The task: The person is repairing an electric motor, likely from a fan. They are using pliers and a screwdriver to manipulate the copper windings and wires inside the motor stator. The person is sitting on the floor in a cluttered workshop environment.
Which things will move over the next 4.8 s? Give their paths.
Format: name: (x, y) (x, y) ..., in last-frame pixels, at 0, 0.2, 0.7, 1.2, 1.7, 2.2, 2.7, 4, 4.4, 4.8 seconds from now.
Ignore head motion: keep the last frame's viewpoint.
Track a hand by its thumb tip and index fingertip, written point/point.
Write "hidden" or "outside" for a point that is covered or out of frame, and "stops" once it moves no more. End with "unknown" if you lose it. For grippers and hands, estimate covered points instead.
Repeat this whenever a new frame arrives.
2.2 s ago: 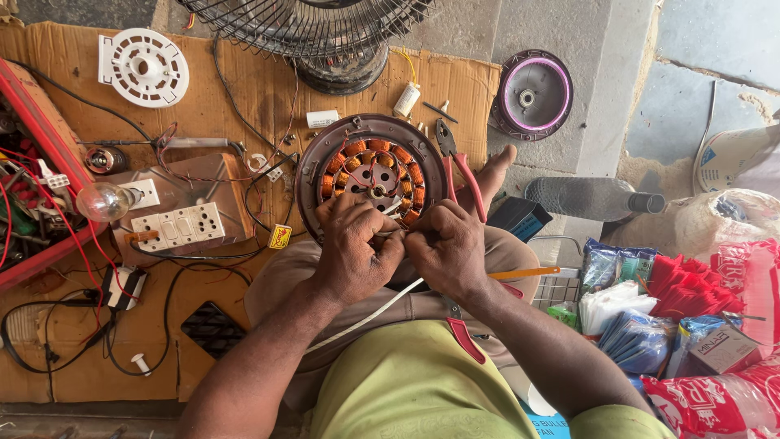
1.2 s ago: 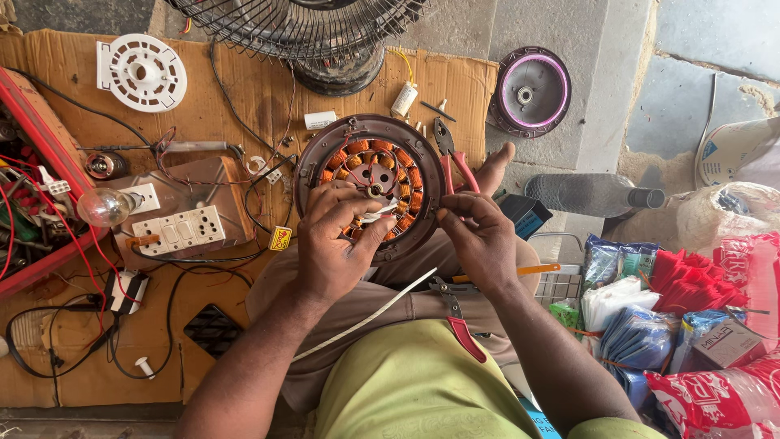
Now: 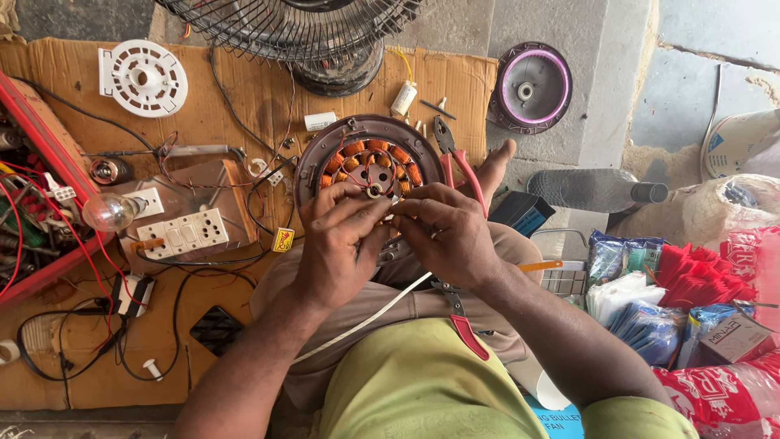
left hand: (386, 226)/(388, 201) (386, 226)/(388, 211) (385, 211)/(385, 215) (386, 210)/(384, 225) (384, 209)/(379, 221) (382, 213)/(379, 224) (399, 226)/(376, 220) (389, 199)/(373, 210) (378, 205)/(366, 202) (382, 202)/(367, 205)
right hand: (403, 223)/(397, 208) (401, 228)/(394, 213) (408, 212)/(412, 205) (478, 180)/(482, 174) (401, 218)/(403, 212) (470, 178)/(472, 184) (488, 182)/(493, 177) (446, 200)/(441, 189) (444, 198)/(441, 188) (438, 197)/(435, 187)

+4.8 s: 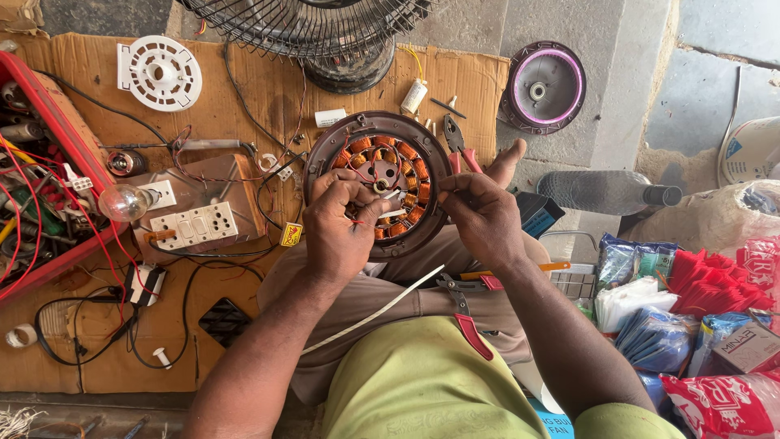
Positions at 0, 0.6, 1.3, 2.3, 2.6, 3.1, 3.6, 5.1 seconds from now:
fan motor stator with copper windings: (379, 183) (379, 182) (378, 182) (363, 191) (360, 188) (555, 231) (555, 231) hidden
left hand: (386, 201)/(371, 204) (388, 204)/(368, 209) (390, 206)/(365, 203) (389, 185)/(377, 182) (396, 180)/(382, 172) (342, 161)/(337, 154) (381, 214)/(388, 221) (216, 305)/(205, 292)
right hand: (444, 197)/(441, 187) (430, 197)/(428, 183) (470, 218)/(475, 210) (506, 203)/(506, 196) (518, 221)/(516, 215) (631, 322)/(622, 309) (588, 399)/(598, 373) (503, 140)/(500, 133)

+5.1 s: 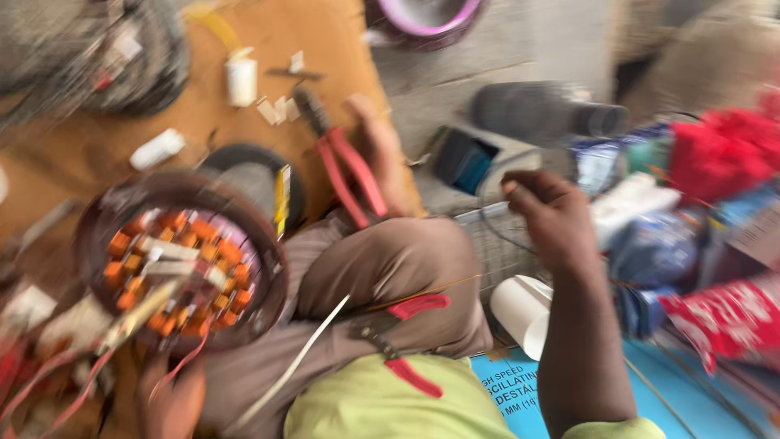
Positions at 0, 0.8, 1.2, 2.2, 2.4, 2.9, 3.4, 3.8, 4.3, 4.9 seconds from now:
fan motor stator with copper windings: hidden (359, 224) (373, 227) stops
yellow-handled screwdriver: (283, 199) (442, 211) (516, 217) (472, 288) (470, 274) (464, 282) (453, 280) (463, 254) (457, 240) (458, 242)
left hand: (199, 353)/(187, 338) (376, 284)/(310, 213) (369, 300)/(319, 207) (409, 270)/(358, 192) (400, 277)/(362, 192) (385, 263)/(363, 193) (403, 259)/(368, 189) (380, 243)/(364, 186) (387, 264)/(358, 194) (398, 274)/(345, 192)
right hand: (500, 185)/(496, 174) (432, 198)/(435, 183) (509, 226)/(517, 217) (477, 318)/(462, 275) (478, 290)/(468, 266) (474, 300)/(466, 281) (459, 294)/(451, 270) (473, 273)/(467, 250) (465, 258)/(461, 235) (470, 261)/(467, 239)

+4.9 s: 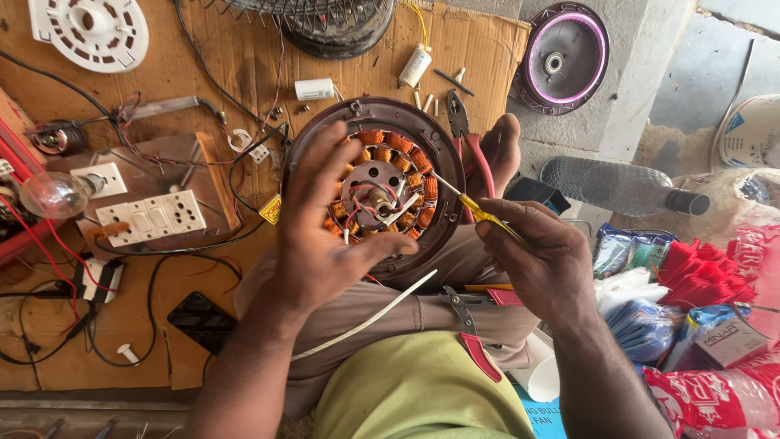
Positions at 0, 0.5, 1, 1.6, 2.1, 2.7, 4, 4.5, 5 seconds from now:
yellow-handled screwdriver: (480, 213) (499, 204) (516, 184) (482, 190) (475, 171) (456, 146) (441, 142) (451, 151) (442, 146)
left hand: (407, 245)/(351, 148) (416, 237)/(383, 139) (398, 228)/(398, 146) (406, 210)/(395, 153) (404, 209)/(396, 152) (404, 212)/(403, 153) (402, 209)/(401, 146) (400, 218)/(403, 149) (404, 215)/(407, 151)
right hand: (483, 232)/(481, 207) (503, 222)/(513, 200) (547, 191)/(579, 128) (494, 200)/(531, 149) (484, 187)/(527, 113) (450, 149)/(499, 58) (435, 151)/(449, 61) (437, 162)/(463, 80) (434, 155)/(454, 74)

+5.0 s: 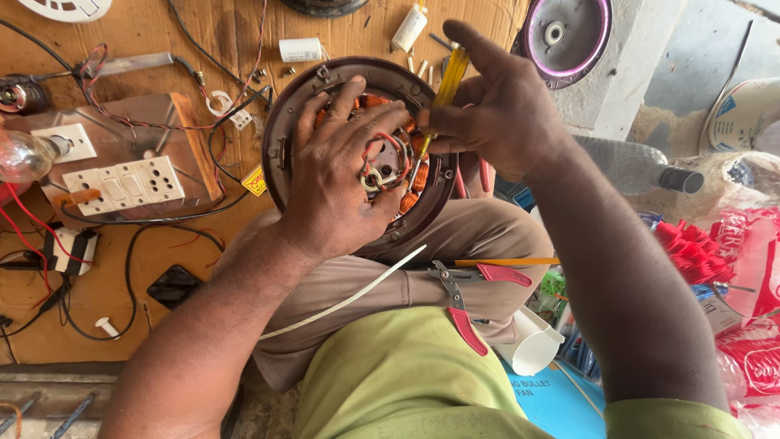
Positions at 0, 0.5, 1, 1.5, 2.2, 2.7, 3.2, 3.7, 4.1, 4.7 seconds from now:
yellow-handled screwdriver: (438, 110) (445, 126) (442, 134) (453, 133) (454, 140) (456, 141) (455, 143) (466, 155) (590, 182) (526, 257)
left hand: (396, 183)/(399, 112) (401, 186)/(408, 115) (396, 186)/(410, 115) (400, 188)/(409, 117) (401, 184)/(413, 118) (399, 186)/(413, 115) (396, 187)/(414, 119) (397, 187)/(413, 116) (383, 187)/(392, 108) (400, 174)/(385, 112)
right hand: (428, 118)/(452, 30) (440, 117)/(450, 45) (443, 110)/(453, 68) (442, 112)/(478, 83) (457, 112)/(475, 84) (465, 117)/(479, 91) (465, 107)/(477, 96) (500, 129)/(499, 109) (665, 186)/(630, 181) (531, 266)/(547, 219)

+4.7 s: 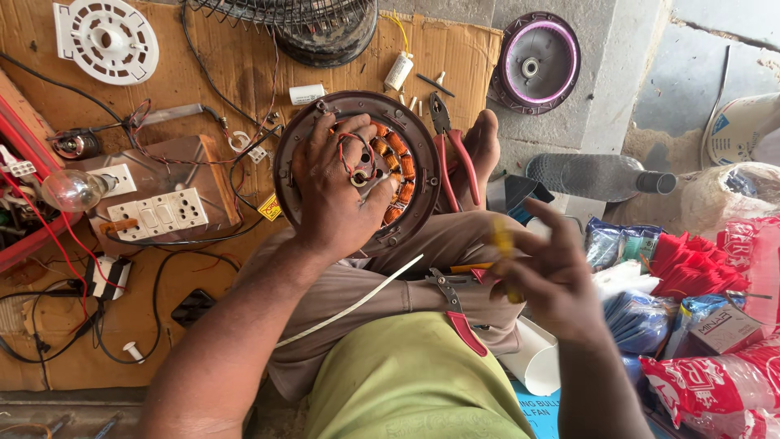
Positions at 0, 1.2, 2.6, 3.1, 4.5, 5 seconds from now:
yellow-handled screwdriver: (505, 250) (427, 218) (427, 213) (429, 221) (431, 192) (428, 173)
left hand: (389, 182)/(372, 132) (386, 176)/(363, 147) (387, 176)/(366, 140) (385, 177)/(367, 143) stops
right hand: (511, 258)/(520, 215) (429, 231)/(420, 200) (414, 218)/(421, 193) (440, 206)/(412, 213) (411, 193)/(408, 184) (413, 179)/(420, 181)

